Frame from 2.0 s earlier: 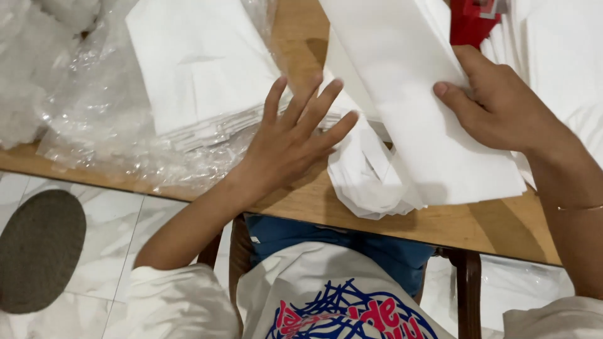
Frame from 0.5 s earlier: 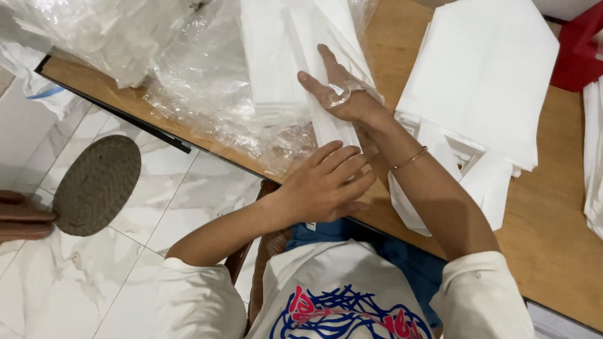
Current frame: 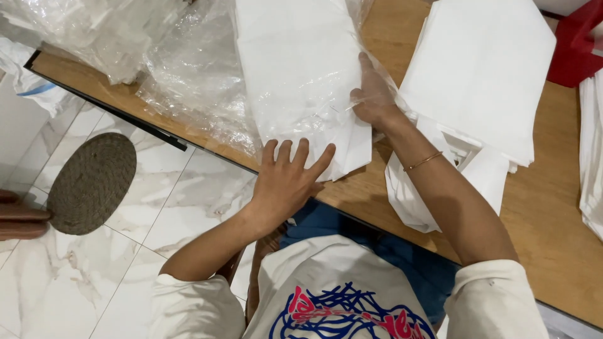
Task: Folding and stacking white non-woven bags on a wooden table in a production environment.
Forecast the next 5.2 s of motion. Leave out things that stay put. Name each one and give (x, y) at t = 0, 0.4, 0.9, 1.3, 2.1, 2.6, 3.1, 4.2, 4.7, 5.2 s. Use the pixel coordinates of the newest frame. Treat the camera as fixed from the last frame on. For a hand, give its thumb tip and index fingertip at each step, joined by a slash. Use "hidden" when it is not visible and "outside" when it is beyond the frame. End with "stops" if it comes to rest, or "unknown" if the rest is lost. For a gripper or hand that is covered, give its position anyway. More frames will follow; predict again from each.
white non-woven bag: (306, 94) (304, 86) (299, 70) (291, 60) (291, 41) (291, 38) (295, 38) (293, 40) (294, 43) (296, 39)
clear plastic packing bag: (306, 75) (304, 72) (301, 60) stops
left hand: (323, 183)/(329, 144) (324, 188)/(323, 139) (323, 152)/(326, 124) (317, 134)/(320, 105) (305, 116)/(289, 78) (325, 142)/(307, 102) (321, 129)/(308, 95) (319, 131)/(303, 91) (318, 131)/(302, 93) (342, 168)/(334, 129)
right hand: (358, 90)/(364, 52) (359, 91)/(356, 64) (340, 82)/(354, 67) (331, 107)/(343, 83) (314, 124)/(314, 84) (318, 118)/(317, 76) (320, 108)/(309, 77) (317, 123)/(308, 88) (317, 124)/(308, 89) (339, 155)/(331, 123)

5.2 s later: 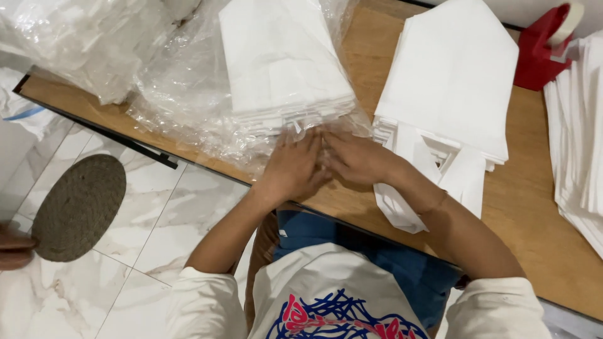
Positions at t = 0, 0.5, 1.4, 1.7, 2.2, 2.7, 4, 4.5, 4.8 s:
white non-woven bag: (449, 83) (449, 83) (449, 83) (452, 80) (461, 79) (479, 63) (465, 63) (531, 63) (544, 55)
left hand: (331, 174)/(322, 138) (460, 106)/(458, 75) (417, 77)/(407, 64) (415, 84)/(413, 70) (424, 82)/(420, 72) (431, 104)/(439, 71) (434, 87)/(433, 81) (485, 146)/(512, 133) (480, 124)/(510, 108)
right hand: (328, 161)/(318, 132) (483, 102)/(490, 84) (493, 117)/(508, 108) (492, 121)/(507, 110) (516, 114)/(528, 96) (553, 115)/(571, 94) (509, 116)/(514, 110) (548, 111)/(566, 117) (517, 103)/(547, 96)

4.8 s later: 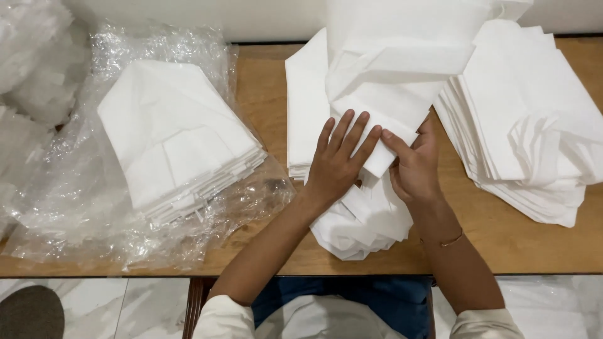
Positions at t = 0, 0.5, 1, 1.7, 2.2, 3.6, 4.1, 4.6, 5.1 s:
white non-woven bag: (396, 71) (404, 95) (397, 74) (374, 89) (382, 115) (358, 122) (350, 115) (339, 124) (275, 130)
left hand: (367, 147)/(382, 129) (373, 163)/(391, 146) (340, 119)/(370, 105) (355, 146)/(383, 133) (373, 153)/(390, 143) (349, 120)/(339, 104) (349, 110)/(336, 110) (316, 112)/(313, 110) (251, 220)/(248, 164)
right hand: (382, 125)/(403, 112) (480, 95)/(465, 76) (440, 72)/(478, 54) (432, 130)/(445, 94) (450, 131)/(451, 98) (426, 112)/(431, 105) (408, 116)/(429, 103) (367, 120)/(365, 119) (299, 134)/(302, 123)

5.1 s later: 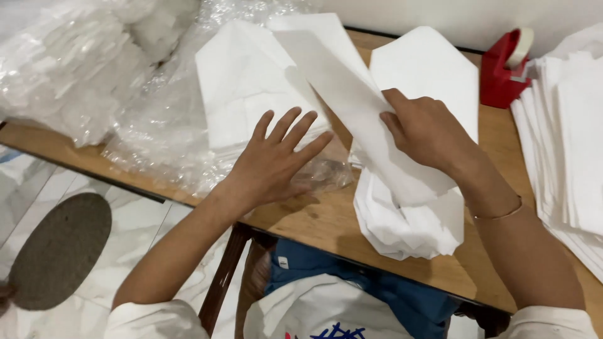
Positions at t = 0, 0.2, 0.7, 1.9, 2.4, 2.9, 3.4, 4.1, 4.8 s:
white non-woven bag: (363, 108) (355, 111) (354, 180) (291, 122) (284, 132) (267, 122) (264, 119) (258, 95) (256, 91)
clear plastic packing bag: (266, 108) (266, 108) (252, 113) (261, 108) stops
left hand: (313, 186)/(330, 133) (262, 159)/(273, 137) (253, 74)/(246, 80) (327, 204)/(327, 168) (302, 192)/(289, 158) (301, 181)/(293, 150) (287, 210)/(284, 162) (276, 159)/(263, 133) (287, 173)/(264, 141)
right hand: (385, 118)/(390, 108) (370, 120)/(370, 106) (371, 191)/(364, 158) (268, 113)/(290, 93) (290, 140)/(290, 112) (269, 146)/(259, 121) (268, 137)/(270, 117) (280, 152)/(263, 129) (280, 167)/(275, 137)

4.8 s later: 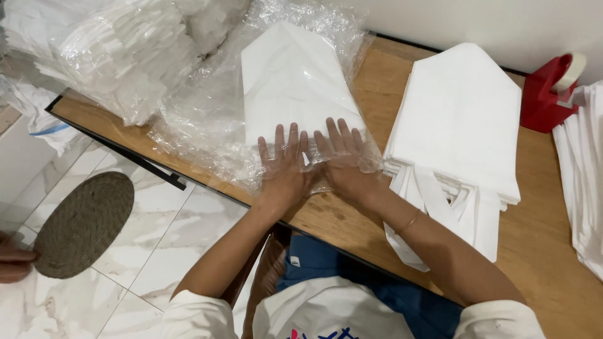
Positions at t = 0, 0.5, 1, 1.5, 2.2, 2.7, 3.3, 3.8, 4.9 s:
white non-woven bag: (456, 121) (456, 121) (456, 121) (456, 121) (468, 118) (470, 117) (484, 115) (487, 112) (533, 108)
left hand: (325, 171)/(305, 138) (331, 204)/(317, 168) (493, 138)/(487, 110) (446, 136)/(424, 116) (441, 120)/(431, 110) (448, 125)/(434, 116) (447, 109)/(436, 101) (462, 145)/(452, 113) (485, 182)/(496, 156)
right hand: (316, 165)/(314, 136) (325, 187)/(324, 154) (511, 145)/(519, 129) (500, 166)/(521, 158) (521, 166)/(544, 150) (536, 156)/(549, 146) (599, 162)/(595, 151) (526, 166)/(564, 146) (562, 166)/(575, 170)

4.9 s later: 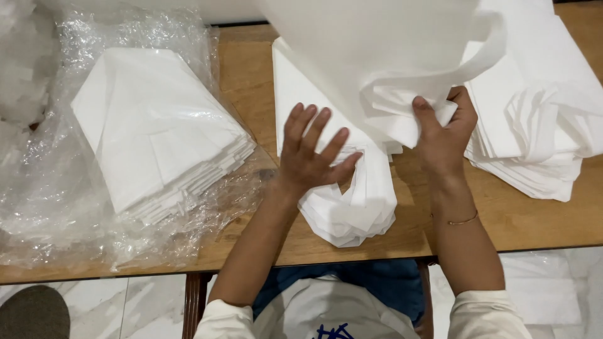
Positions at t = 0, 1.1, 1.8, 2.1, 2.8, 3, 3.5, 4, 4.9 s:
white non-woven bag: (382, 52) (330, 92) (347, 94) (356, 93) (338, 96) (342, 95) (311, 104) (285, 114) (285, 218)
clear plastic packing bag: (164, 141) (164, 141) (164, 141) (164, 141) (164, 141) (164, 141) (164, 141) (164, 141) (153, 134)
left hand: (360, 151)/(349, 128) (361, 128)/(363, 103) (383, 112)/(377, 77) (358, 84)/(344, 79) (336, 80)/(345, 88) (331, 84)/(317, 82) (292, 91)/(285, 93) (211, 221)/(201, 176) (134, 105)/(122, 110)
right hand: (418, 104)/(429, 103) (407, 100)/(400, 83) (404, 106)/(414, 97) (444, 93)/(452, 93) (401, 67)/(400, 67) (393, 88)/(395, 81) (328, 102)/(322, 97) (290, 102)/(289, 91) (299, 218)/(281, 174)

